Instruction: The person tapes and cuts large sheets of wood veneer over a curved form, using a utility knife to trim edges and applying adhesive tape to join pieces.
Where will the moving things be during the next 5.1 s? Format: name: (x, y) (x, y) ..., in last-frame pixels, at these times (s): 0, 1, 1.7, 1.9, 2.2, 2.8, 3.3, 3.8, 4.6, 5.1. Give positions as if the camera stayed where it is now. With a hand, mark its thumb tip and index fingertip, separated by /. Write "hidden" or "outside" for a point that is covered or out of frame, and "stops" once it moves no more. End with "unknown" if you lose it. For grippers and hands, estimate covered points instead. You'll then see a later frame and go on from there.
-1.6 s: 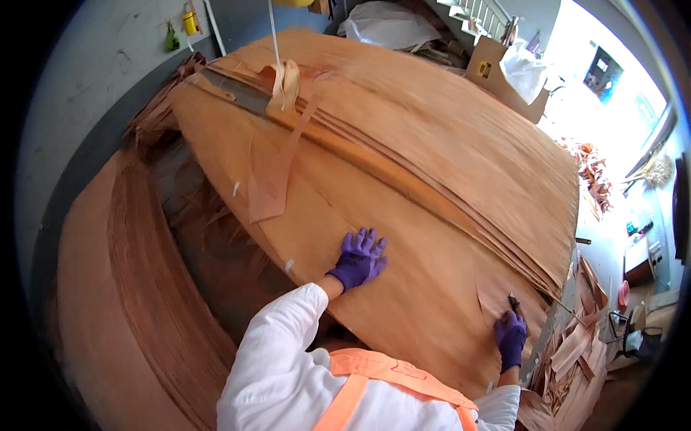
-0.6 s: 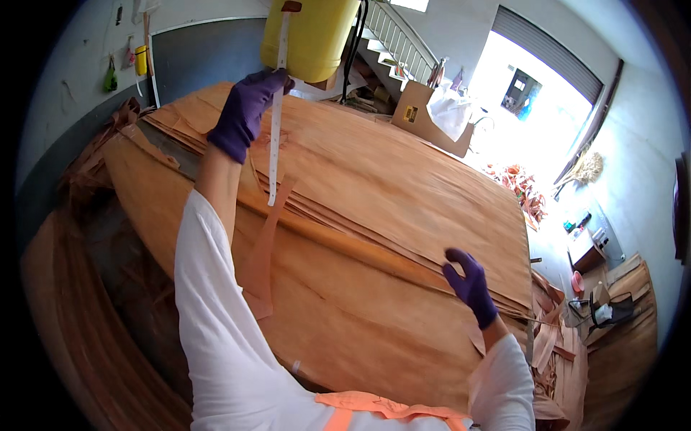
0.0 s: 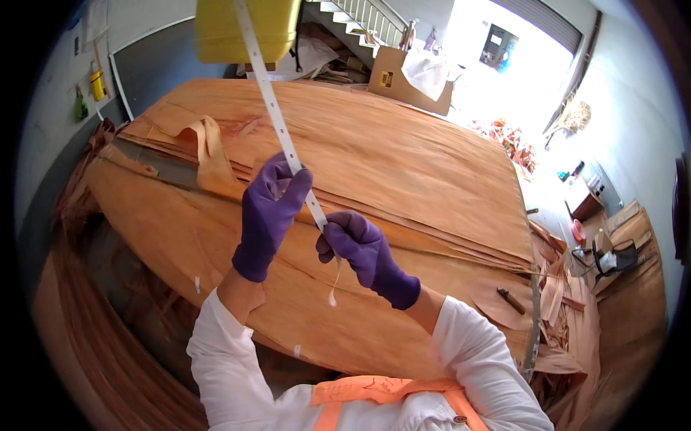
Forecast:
white perforated tape strip: (313, 205) (517, 297) (461, 288) (453, 297) (447, 308) (480, 334) (477, 339) (510, 339) (514, 352) (527, 302)
left hand: (306, 173)/(298, 161) (236, 174)/(254, 158) (448, 298)/(454, 286) (448, 298)/(453, 287) (445, 297)/(458, 288) (470, 308)/(482, 300) (475, 330)/(487, 324) (495, 328)/(508, 323) (511, 342)/(520, 336) (513, 290)/(517, 286)
right hand: (331, 229)/(323, 226) (529, 308)/(522, 306) (472, 295)/(465, 291) (466, 304)/(458, 303) (462, 311)/(455, 315) (491, 338)/(485, 343) (490, 344)/(485, 348) (522, 340)/(517, 343) (530, 349)/(530, 354) (538, 297)/(532, 302)

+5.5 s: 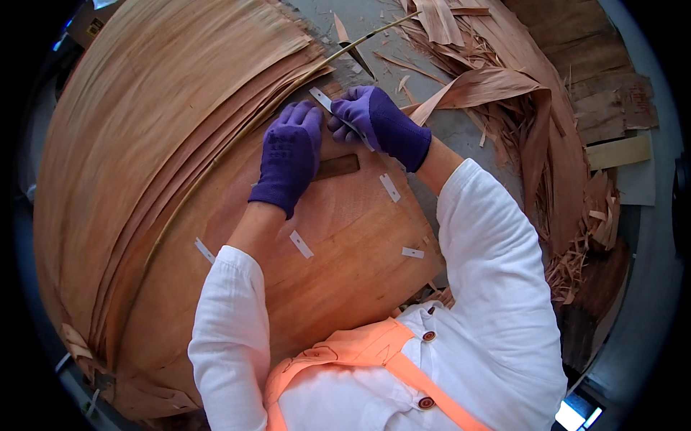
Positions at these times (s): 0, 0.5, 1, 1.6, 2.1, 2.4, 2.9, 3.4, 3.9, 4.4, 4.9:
white perforated tape strip: (325, 102) (341, 121) (392, 106) (230, 186) (236, 185) (279, 142) (335, 300) (212, 363) (162, 381) (143, 351) (147, 375)
left hand: (314, 127)/(318, 110) (321, 127)/(329, 105) (337, 161)/(337, 135) (243, 206)/(233, 185) (244, 201)/(247, 172) (241, 203)/(245, 174) (210, 337)/(184, 326) (186, 348)/(160, 350) (173, 353)/(151, 352) (169, 355)/(154, 356) (165, 359)/(154, 356)
right hand: (331, 101)/(331, 109) (354, 128)/(356, 138) (417, 109)/(417, 118) (254, 177)/(261, 183) (254, 179)/(268, 174) (289, 132)/(299, 133) (359, 293)/(339, 262) (229, 343)/(228, 329) (168, 360)/(172, 353) (149, 327)/(149, 319) (148, 351)/(152, 342)

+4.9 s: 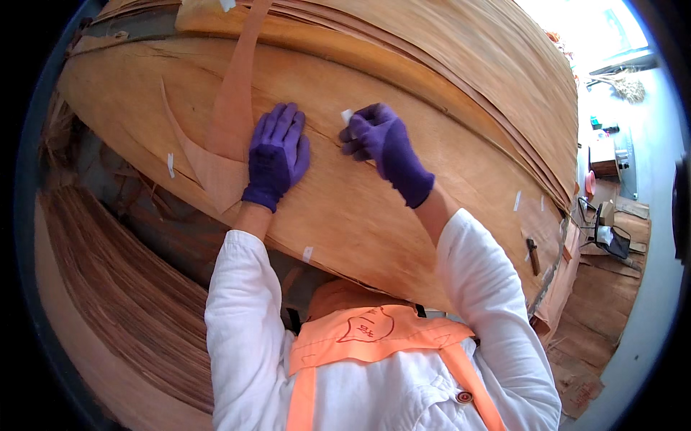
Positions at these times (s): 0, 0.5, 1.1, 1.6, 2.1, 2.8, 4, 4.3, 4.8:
wooden-handled utility knife: (533, 255) (533, 255) (533, 255) (527, 239) (539, 254) (549, 317) (514, 347) (505, 316) (478, 275)
white perforated tape strip: (348, 116) (335, 130) (320, 148) (320, 148) (320, 148) (320, 148) hidden hidden hidden
left hand: (305, 137)/(301, 114) (302, 139)/(301, 115) (304, 145)/(308, 126) (179, 160)/(165, 148) (477, 246)/(481, 229) unknown
right hand: (351, 114)/(353, 119) (312, 126)/(323, 127) (417, 178)/(429, 177) (528, 257)/(534, 250) (539, 270)/(540, 264) (538, 323)/(540, 311) (509, 343)/(507, 341) (500, 317)/(498, 314) (478, 276)/(472, 272)

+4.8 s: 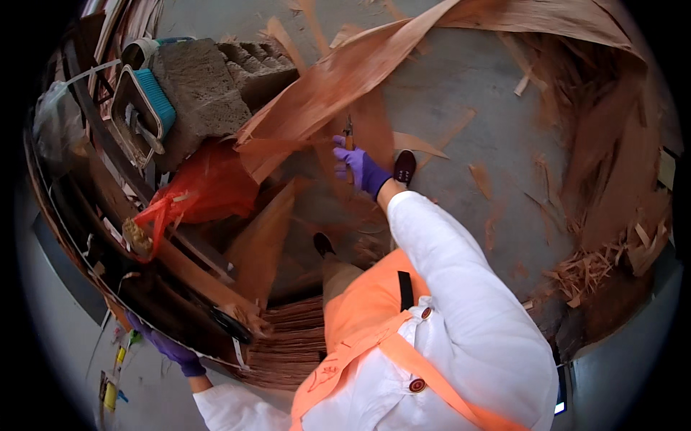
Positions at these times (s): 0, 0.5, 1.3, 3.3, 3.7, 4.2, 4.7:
wooden-handled utility knife: (349, 137) (315, 111) hidden hidden (122, 382) (155, 366) (157, 343)
long reddish veneer strip: (383, 54) (369, 55) hidden (145, 367) (149, 346) (155, 338) (157, 334)
left hand: (156, 322)/(133, 310) (172, 344)/(151, 335) (146, 317)/(118, 293) (193, 353)/(187, 341) (187, 348)/(182, 340) (165, 335)/(163, 329) (159, 337)/(157, 332)
right hand: (337, 149)/(336, 142) (307, 115)/(305, 118) unknown

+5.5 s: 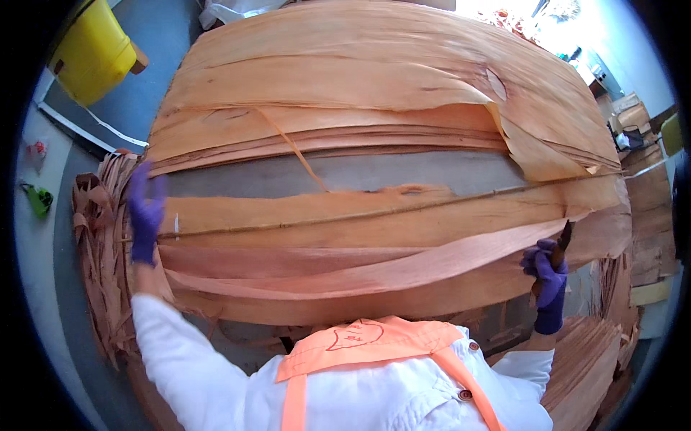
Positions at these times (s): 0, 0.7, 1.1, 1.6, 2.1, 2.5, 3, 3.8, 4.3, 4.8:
wooden-handled utility knife: (561, 244) (531, 236) (563, 245) (492, 281) (484, 269) (481, 257) (488, 254) (478, 264) (474, 292) (481, 297)
long reddish veneer strip: (378, 269) (487, 234) stops
large cracked tan veneer sheet: (421, 102) (420, 101) (395, 126) (390, 144) (334, 153) (334, 153) (334, 153) (334, 153) (334, 153) (380, 154)
long taped tan veneer sheet: (367, 226) (367, 226) (367, 226) (367, 226) (375, 309) (338, 265) (339, 271) (379, 239) stops
left hand: (150, 189)/(139, 172) (265, 109)/(267, 105) (213, 141)/(216, 135) (167, 179)/(172, 161) (264, 342)/(259, 336) (246, 292)/(231, 276) (240, 284)/(216, 273) (270, 265)/(255, 240) (267, 287)/(269, 272) (244, 197)/(242, 175)
right hand: (536, 255)/(537, 243) (518, 241)/(519, 230) (546, 243)/(550, 236) (492, 282)/(494, 272) (481, 265)/(487, 250) (478, 262)/(483, 248) (483, 261)/(491, 245) (473, 269)/(484, 252) (467, 292)/(476, 276) (482, 306)/(489, 289)

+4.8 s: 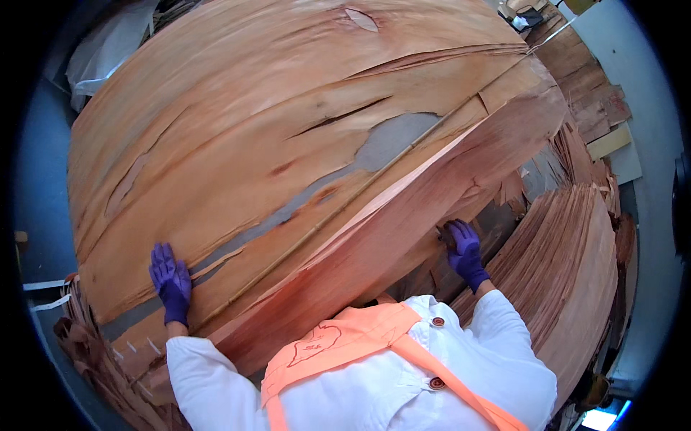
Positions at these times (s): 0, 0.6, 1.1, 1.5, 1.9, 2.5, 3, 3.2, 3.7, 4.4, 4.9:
wooden-handled utility knife: (446, 236) (492, 190) (500, 161) (490, 139) (398, 142) (379, 179) (413, 132) (449, 147) (407, 106) (376, 102) (482, 109)
long reddish veneer strip: (389, 232) (389, 232) (389, 232) (389, 232) (389, 232) (407, 229) (379, 236) (335, 270) (266, 221) (251, 198) (353, 182)
large cracked tan veneer sheet: (275, 151) (280, 158) (270, 179) (275, 166) stops
left hand: (180, 264)/(166, 245) (175, 271)/(161, 254) (185, 259)/(169, 245) (188, 257)/(171, 244) (173, 282)/(164, 264) (240, 334)/(237, 318) (240, 335)/(238, 322) (234, 324)/(229, 311) (174, 258)/(174, 257) (201, 301)/(179, 280) (178, 300)/(171, 285)
right hand: (451, 243)/(449, 225) (487, 192)/(492, 178) (492, 170)/(494, 153) (479, 142)/(476, 126) (405, 142)/(404, 137) (397, 169)/(393, 167) (423, 147)/(410, 132) (454, 159)/(442, 139) (411, 112)/(412, 108) (380, 109)/(381, 103) (471, 123)/(475, 117)

